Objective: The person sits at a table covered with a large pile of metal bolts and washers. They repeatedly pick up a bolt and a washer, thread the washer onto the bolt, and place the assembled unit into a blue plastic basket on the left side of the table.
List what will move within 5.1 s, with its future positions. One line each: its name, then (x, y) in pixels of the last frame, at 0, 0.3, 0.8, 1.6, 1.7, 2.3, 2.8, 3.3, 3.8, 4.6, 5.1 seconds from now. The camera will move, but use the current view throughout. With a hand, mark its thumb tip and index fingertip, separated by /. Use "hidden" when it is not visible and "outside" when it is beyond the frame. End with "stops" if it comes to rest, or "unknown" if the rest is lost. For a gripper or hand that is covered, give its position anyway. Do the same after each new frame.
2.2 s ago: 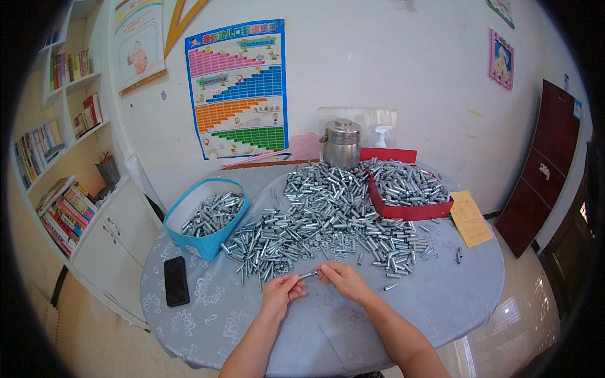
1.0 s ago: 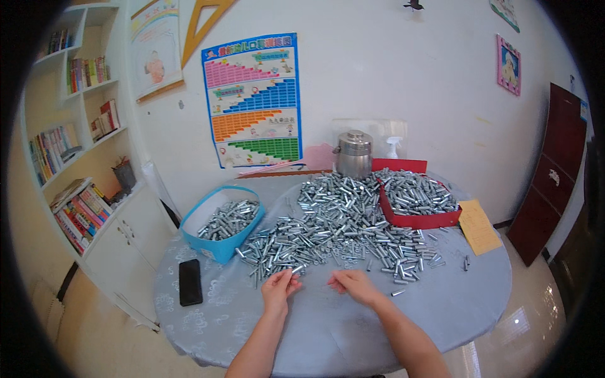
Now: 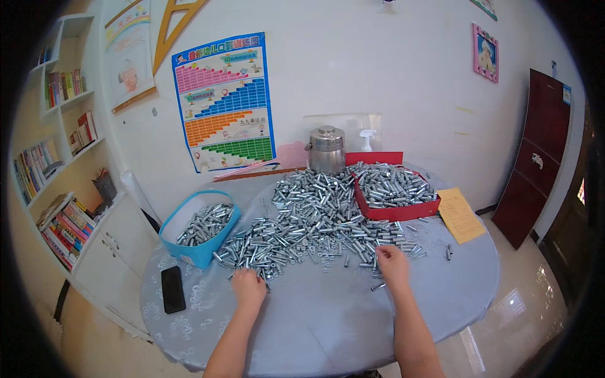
silver expansion bolt: hidden (263, 272) (304, 291) (305, 287) (305, 289) (301, 287) (293, 283) (296, 285) (296, 287) (291, 286) (285, 284)
silver metal sleeve: hidden (365, 266) (326, 275) (319, 281) (316, 283) hidden hidden hidden hidden hidden hidden
left hand: (259, 278)/(254, 279) (268, 272)/(265, 274) (301, 288)/(306, 292) (300, 286)/(304, 293) (300, 287)/(304, 294) (297, 284)/(302, 287) (287, 280)/(293, 284) (290, 281)/(296, 284) (291, 283)/(296, 286) (287, 282)/(292, 285) (283, 280)/(288, 283)
right hand: (380, 252)/(381, 249) (366, 268)/(366, 263) (331, 276)/(332, 267) (325, 282)/(326, 275) (324, 284)/(325, 277) (311, 285)/(311, 279) (300, 258)/(300, 249) (308, 264)/(307, 255) (313, 280)/(308, 269) (323, 282)/(320, 276) (345, 244)/(344, 237)

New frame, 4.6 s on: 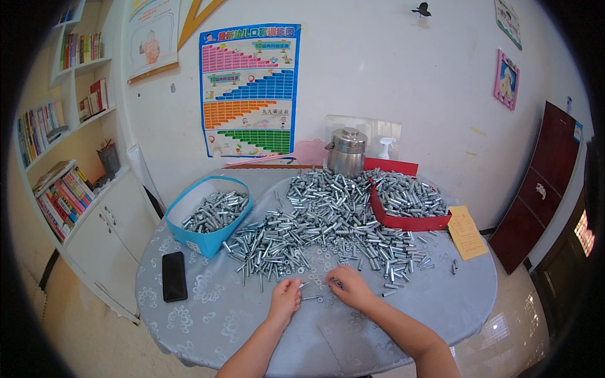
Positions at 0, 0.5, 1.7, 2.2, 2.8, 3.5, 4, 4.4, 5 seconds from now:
right hand: (334, 283)/(332, 277) (358, 247)/(358, 241) (383, 248)/(381, 250) (349, 271)/(352, 269) (362, 257)/(364, 252) (369, 255)/(372, 248) (313, 317)/(312, 291) (344, 288)/(341, 282) (326, 298)/(330, 291)

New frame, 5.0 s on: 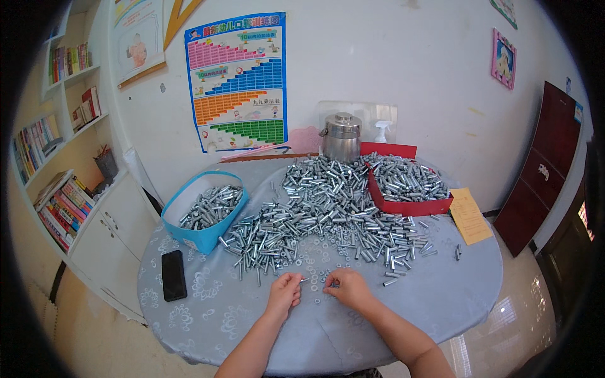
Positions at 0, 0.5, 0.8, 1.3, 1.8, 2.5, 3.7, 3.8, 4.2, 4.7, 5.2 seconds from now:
small metal washer: (325, 287) (315, 287) (311, 285) (314, 284) (315, 283) hidden hidden hidden hidden hidden hidden
small hex nut: hidden hidden hidden hidden hidden hidden hidden hidden (317, 288) (324, 276) (324, 275)
right hand: (326, 290)/(329, 282) (320, 285)/(319, 282) (318, 285)/(315, 280) (316, 286)/(315, 277) (320, 283)/(319, 279) (326, 290)/(325, 285) (320, 295)/(319, 289) (318, 304)/(317, 297) (321, 293)/(319, 285) (328, 281)/(326, 270) (332, 272)/(326, 281)

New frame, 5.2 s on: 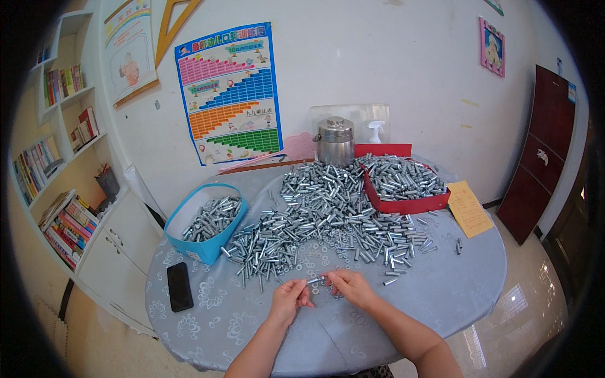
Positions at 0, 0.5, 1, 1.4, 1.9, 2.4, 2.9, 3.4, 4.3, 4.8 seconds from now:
silver expansion bolt: (314, 281) (310, 279) (302, 276) (270, 265) hidden hidden hidden hidden hidden hidden
silver expansion bolt: hidden hidden hidden hidden hidden hidden (272, 253) (298, 276) stops
silver metal sleeve: hidden hidden hidden hidden (357, 260) (353, 253) (349, 251) (327, 273) hidden hidden
left hand: (304, 282)/(307, 287) (300, 280)/(304, 284) (294, 277)/(298, 279) (263, 266)/(264, 264) (242, 249)/(241, 240) (274, 258)/(275, 256) (272, 252)/(274, 246) (290, 276)/(293, 274) (293, 276)/(297, 274) (295, 278)/(299, 276)
right hand: (332, 275)/(327, 283) (330, 276)/(321, 278) (337, 272)/(332, 271) (355, 265)/(357, 260) (356, 264)/(358, 259) (353, 259)/(354, 253) (348, 261)/(350, 247) (329, 278)/(331, 270) (319, 292)/(319, 287) (320, 285)/(324, 282)

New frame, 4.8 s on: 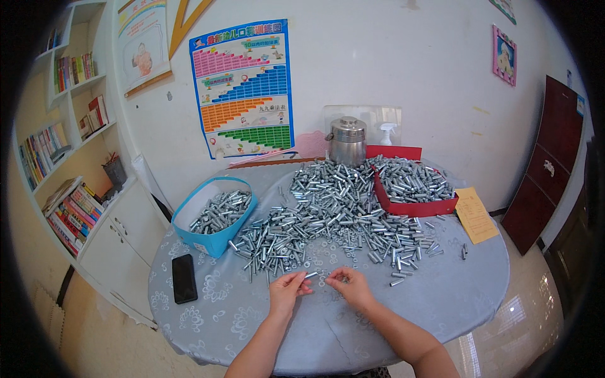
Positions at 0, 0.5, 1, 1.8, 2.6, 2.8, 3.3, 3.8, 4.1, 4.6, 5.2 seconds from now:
silver expansion bolt: (309, 275) (317, 281) (314, 278) (318, 281) (307, 275) (313, 278) (319, 282) (316, 278) (315, 278) (299, 269) (209, 221)
small hex nut: hidden hidden hidden hidden (332, 280) (330, 274) (329, 280) (328, 275) (324, 276) (306, 264) hidden
left hand: (302, 274)/(306, 273) (309, 280)/(313, 282) (306, 277)/(310, 280) (309, 279)/(313, 283) (298, 275)/(303, 276) (303, 276)/(308, 278) (309, 279)/(313, 281) (304, 277)/(309, 277) (304, 277)/(309, 277) (290, 271)/(293, 271) (212, 225)/(209, 220)
right hand: (327, 283)/(331, 281) (330, 281)/(330, 276) (337, 290)/(339, 285) (334, 280)/(333, 275) (333, 284)/(335, 277) (333, 280)/(334, 272) (335, 282)/(333, 280) (336, 274)/(330, 282) (336, 275)/(328, 279) (360, 265)/(362, 259) (368, 263)/(370, 255)

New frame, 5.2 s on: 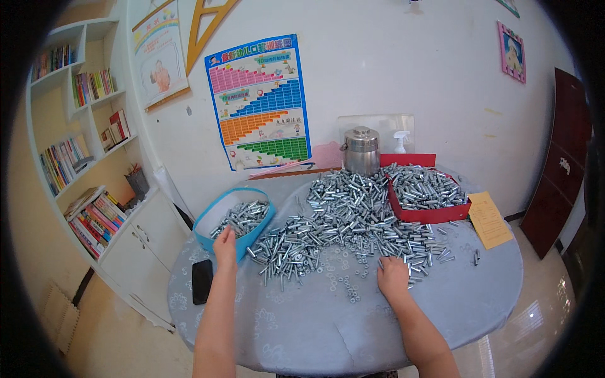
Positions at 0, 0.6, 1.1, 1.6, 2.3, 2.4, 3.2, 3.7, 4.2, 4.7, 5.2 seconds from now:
silver expansion bolt: hidden (295, 275) (321, 274) (332, 285) (331, 285) (331, 283) (328, 281) (333, 286) (328, 282) (329, 283) (333, 288)
silver metal sleeve: (381, 264) (378, 265) (359, 268) (348, 276) (336, 283) (335, 282) hidden hidden hidden hidden hidden
left hand: (233, 231)/(230, 226) (302, 281)/(294, 282) (319, 279)/(318, 281) (327, 289)/(327, 290) (329, 287)/(333, 279) (324, 285)/(330, 278) (319, 284)/(326, 282) (324, 287)/(331, 289) (319, 284)/(325, 287) (321, 285)/(327, 287) (325, 288)/(331, 292)
right hand: (381, 269)/(383, 262) (380, 269)/(380, 261) (361, 270)/(359, 260) (354, 277)/(352, 270) (340, 287)/(338, 280) (340, 284)/(339, 280) (343, 280)/(345, 278) (346, 280)/(346, 278) (358, 295)/(356, 289) (355, 297)/(354, 293) (351, 282)/(351, 282)

